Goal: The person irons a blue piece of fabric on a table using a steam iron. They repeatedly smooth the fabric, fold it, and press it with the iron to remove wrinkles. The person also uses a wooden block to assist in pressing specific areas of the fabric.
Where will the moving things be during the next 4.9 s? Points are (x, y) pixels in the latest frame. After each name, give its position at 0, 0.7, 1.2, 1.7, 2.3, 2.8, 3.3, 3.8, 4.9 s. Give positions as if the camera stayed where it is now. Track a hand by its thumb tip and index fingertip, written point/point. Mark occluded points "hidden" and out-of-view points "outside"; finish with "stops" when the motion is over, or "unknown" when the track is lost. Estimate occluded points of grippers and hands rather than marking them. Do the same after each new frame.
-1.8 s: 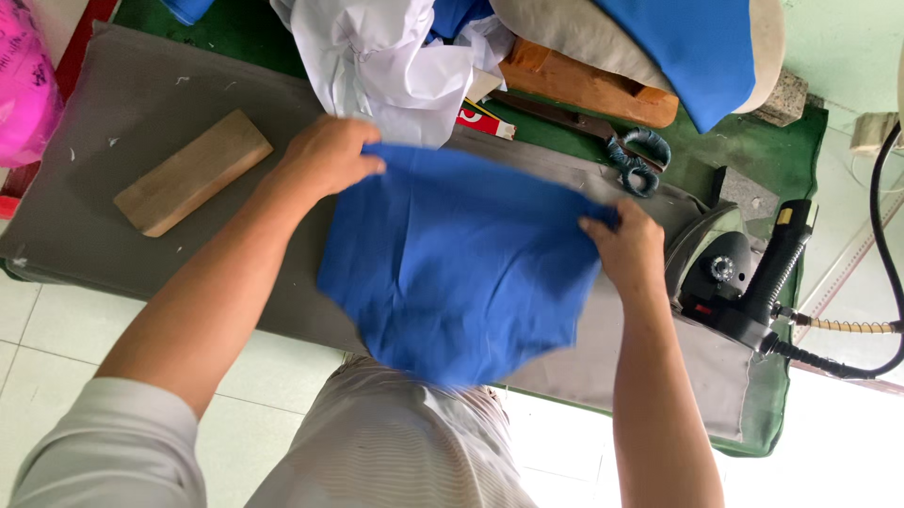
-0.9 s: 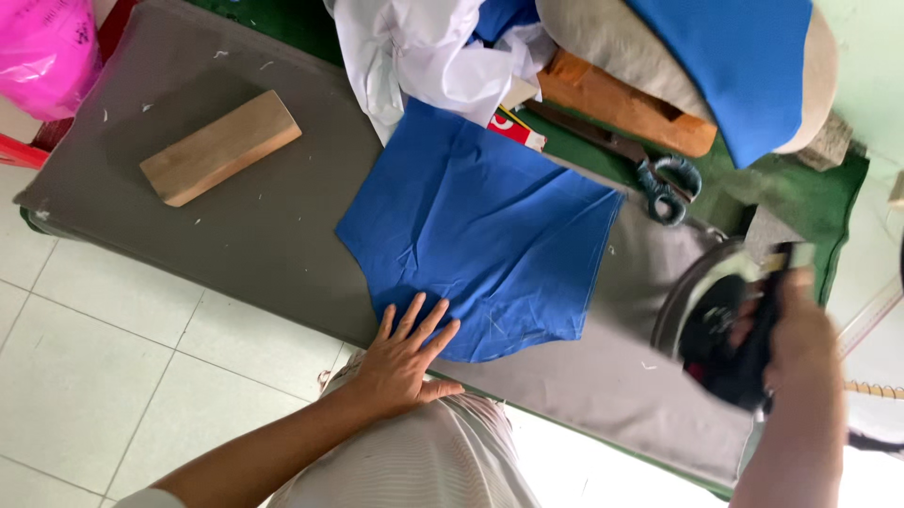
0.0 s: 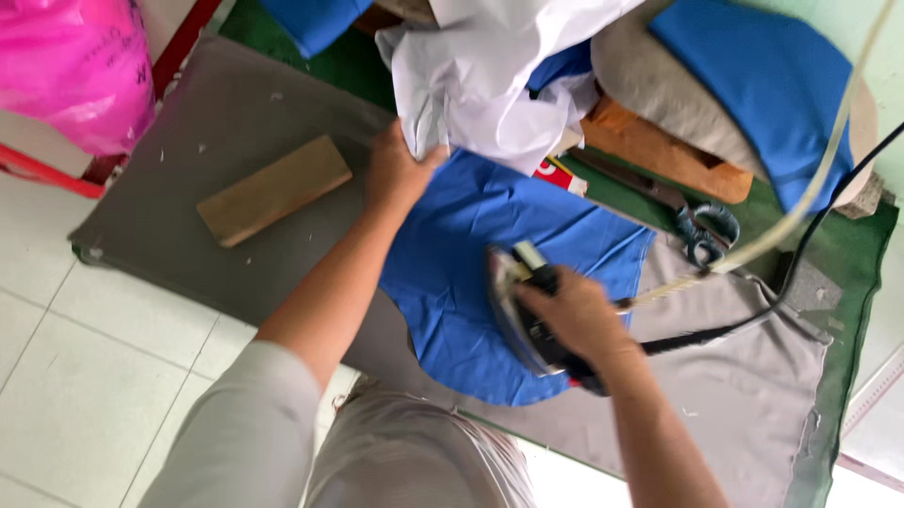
black steam iron: (544, 317) (548, 307) (465, 248) (420, 298) (434, 351) (447, 322) (579, 359) (649, 348) (459, 351)
crumpled white cloth: (480, 78) (525, 54) (466, 90) stops
left hand: (446, 148)/(404, 117) (411, 76)/(408, 35) (359, 144)/(329, 114) (336, 303)/(312, 283) (344, 314)/(328, 294) (377, 294)/(363, 263) (448, 330)/(433, 280) (447, 341)/(426, 282) (334, 253)/(316, 216)
right hand: (522, 289)/(545, 292) (532, 289)/(559, 302) (426, 217)/(454, 225) (389, 292)/(411, 276) (391, 354)/(426, 343) (407, 286)/(444, 288) (563, 314)/(589, 332) (626, 305)/(649, 324) (425, 335)/(453, 326)

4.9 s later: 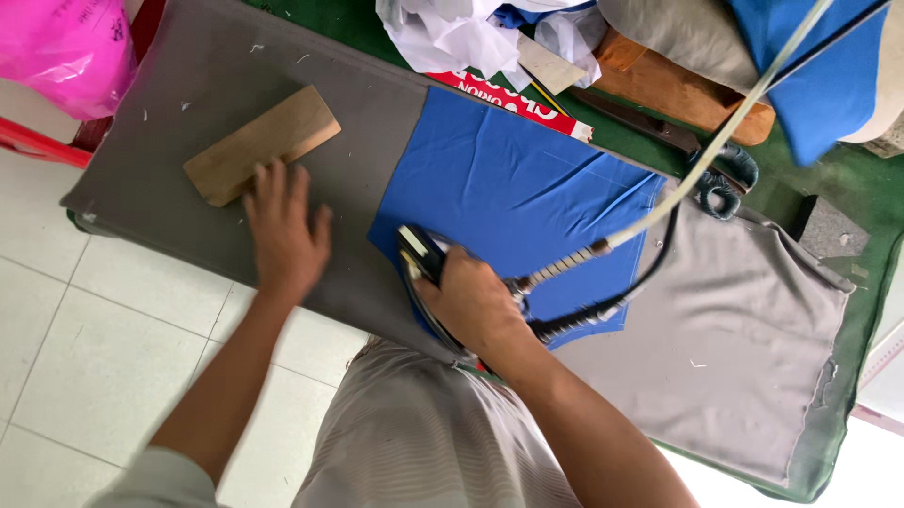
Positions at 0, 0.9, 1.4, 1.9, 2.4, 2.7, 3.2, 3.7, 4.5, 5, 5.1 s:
black steam iron: (452, 299) (487, 221) (564, 239) (526, 305) (477, 330) (558, 300) (653, 323) (773, 332) (798, 315) stops
wooden pressing block: (261, 144) (256, 194) (422, 280) (366, 211) (368, 213) (397, 233) (513, 335) (621, 282) (299, 188) (258, 187) (258, 187)
left hand: (324, 207)/(303, 169) (287, 208)/(244, 167) (439, 306)/(458, 261) (390, 233)/(380, 182) (391, 229)/(384, 179) (409, 250)/(409, 200) (520, 365)/(550, 327) (633, 311)/(652, 268) (321, 205)/(295, 159) (383, 222)/(372, 223) (381, 219)/(358, 209)
right hand: (418, 285)/(448, 277) (455, 182)/(487, 185) (545, 199)/(568, 206) (491, 313)/(504, 293) (430, 342)/(453, 320) (539, 273)/(566, 272) (635, 295)/(655, 294) (804, 293)/(810, 316) (626, 308)/(643, 307) (617, 301)/(640, 306) (614, 301)/(624, 308)

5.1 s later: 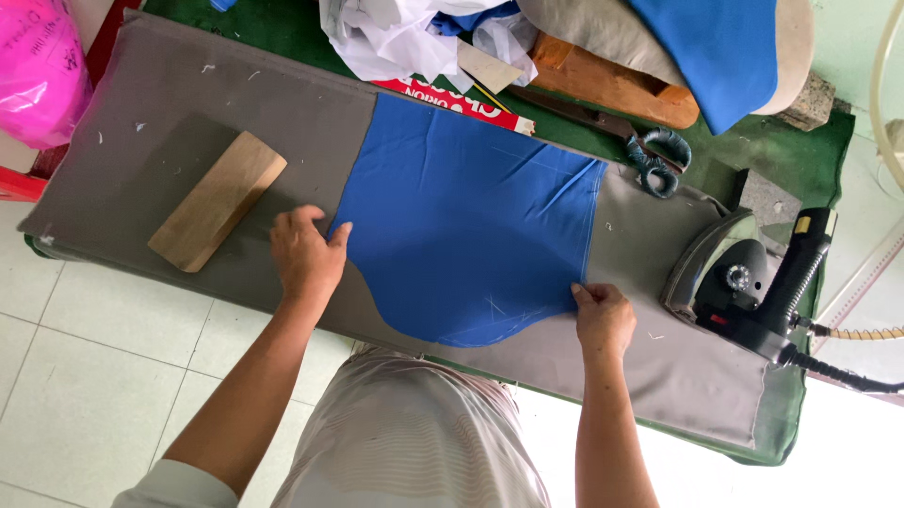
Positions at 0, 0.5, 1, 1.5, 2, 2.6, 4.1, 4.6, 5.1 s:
blue fabric piece: (466, 222) (465, 220) (466, 218) (446, 278) (469, 234) stops
black steam iron: (742, 285) (742, 285) (742, 285) (742, 285) (742, 285) (564, 352) (360, 268) (407, 257) (422, 258)
left hand: (343, 227)/(320, 219) (338, 204)/(334, 213) (375, 234)/(359, 231) (359, 345)/(356, 340) (341, 303)/(321, 276) (369, 275)/(348, 229) (328, 304)/(286, 269) (306, 159)/(296, 136) (504, 54)/(485, 33)
right hand: (576, 289)/(586, 295) (589, 280)/(594, 285) (560, 272)/(589, 265) (531, 364)/(538, 344) (789, 257)/(851, 259) (550, 343)/(574, 328) (313, 275)/(337, 255) (366, 262)/(384, 245) (356, 275)/(365, 266)

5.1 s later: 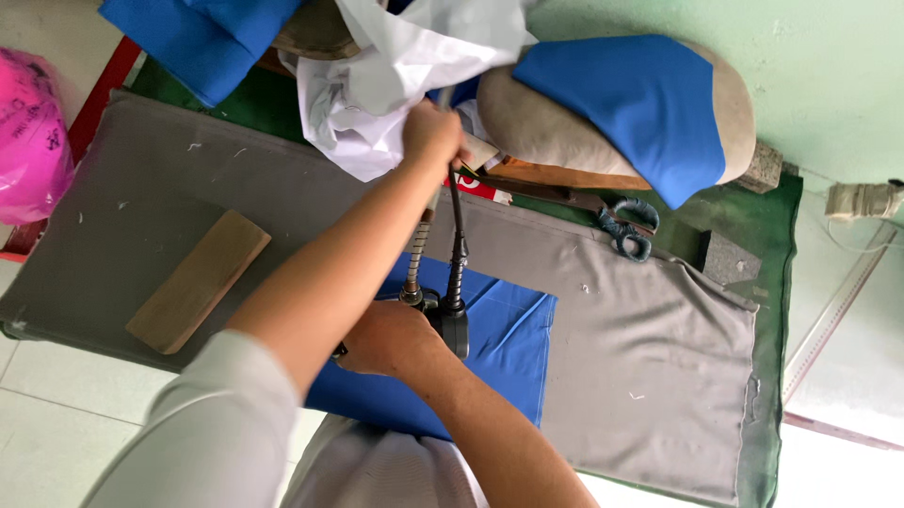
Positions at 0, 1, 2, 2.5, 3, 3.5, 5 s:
black steam iron: (410, 327) (552, 336) (517, 415) (513, 340) (505, 322) (504, 327) (493, 351)
left hand: (484, 133)/(466, 113) (408, 306)/(390, 264) (399, 364)/(386, 310) (411, 338)/(393, 287) (411, 332)/(392, 283) (411, 332)/(393, 283) (489, 394)/(479, 349)
right hand: (345, 350)/(353, 339) (534, 293)/(560, 312) (475, 427)/(499, 414) (487, 327)/(506, 316) (461, 278)/(499, 293) (461, 285)/(499, 294) (454, 311)/(491, 324)

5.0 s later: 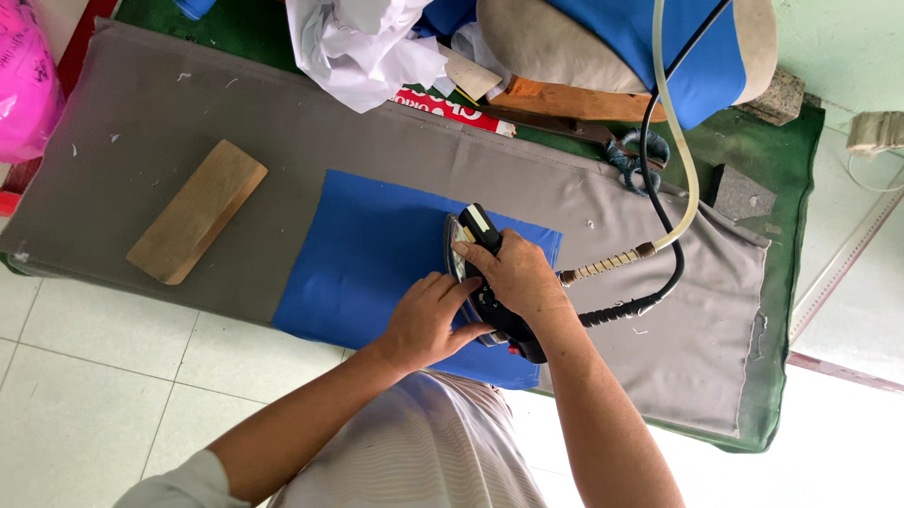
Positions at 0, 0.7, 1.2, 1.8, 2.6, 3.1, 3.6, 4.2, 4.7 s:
black steam iron: (494, 285) (495, 284) (561, 262) (391, 237) (335, 273) (490, 247) (601, 296) (722, 278) (723, 280)
wooden pressing block: (196, 212) (196, 212) (196, 212) (196, 212) (199, 201) (352, 256) (478, 227) (452, 212) (236, 188)
left hand: (491, 328)/(481, 284) (493, 314)/(485, 283) (395, 270)/(364, 226) (366, 270)/(332, 230) (237, 212)/(199, 167) (375, 280)/(389, 243) (489, 258)/(517, 222) (472, 242)/(487, 194) (272, 211)/(255, 172)
right hand: (454, 241)/(492, 260) (452, 242)/(492, 261) (540, 208)/(566, 237) (330, 196)/(375, 214) (259, 268)/(307, 258) (449, 196)/(489, 215) (599, 242)/(613, 273) (770, 210)/(754, 249) (570, 316)/(579, 315)

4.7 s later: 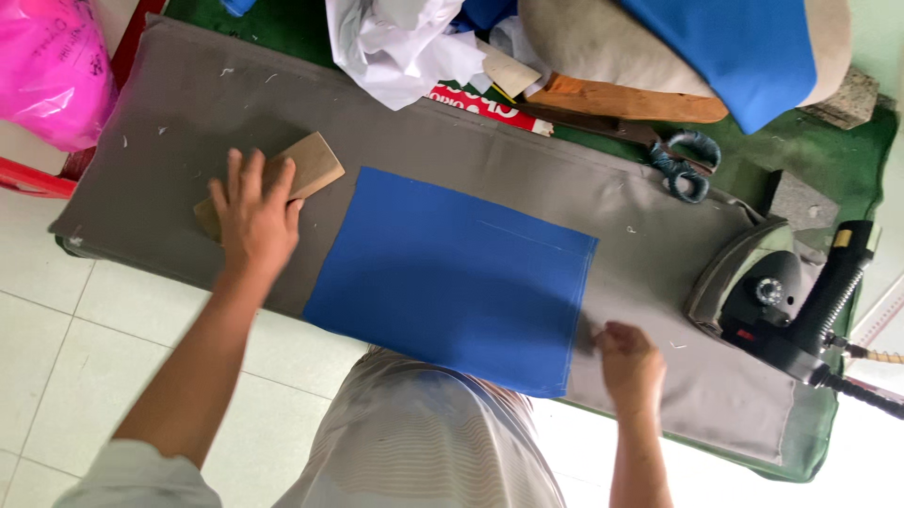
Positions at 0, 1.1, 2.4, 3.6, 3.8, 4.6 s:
blue fabric piece: (452, 282) (433, 316) (434, 302) (429, 310) stops
left hand: (304, 209)/(290, 169) (311, 343)/(291, 324) (509, 309)/(519, 263) (535, 346)/(530, 294) stops
right hand: (600, 328)/(609, 326) (529, 413)/(556, 402) (565, 301)/(567, 299) (574, 329)/(560, 308) (577, 327)/(563, 304) (822, 275)/(865, 293)

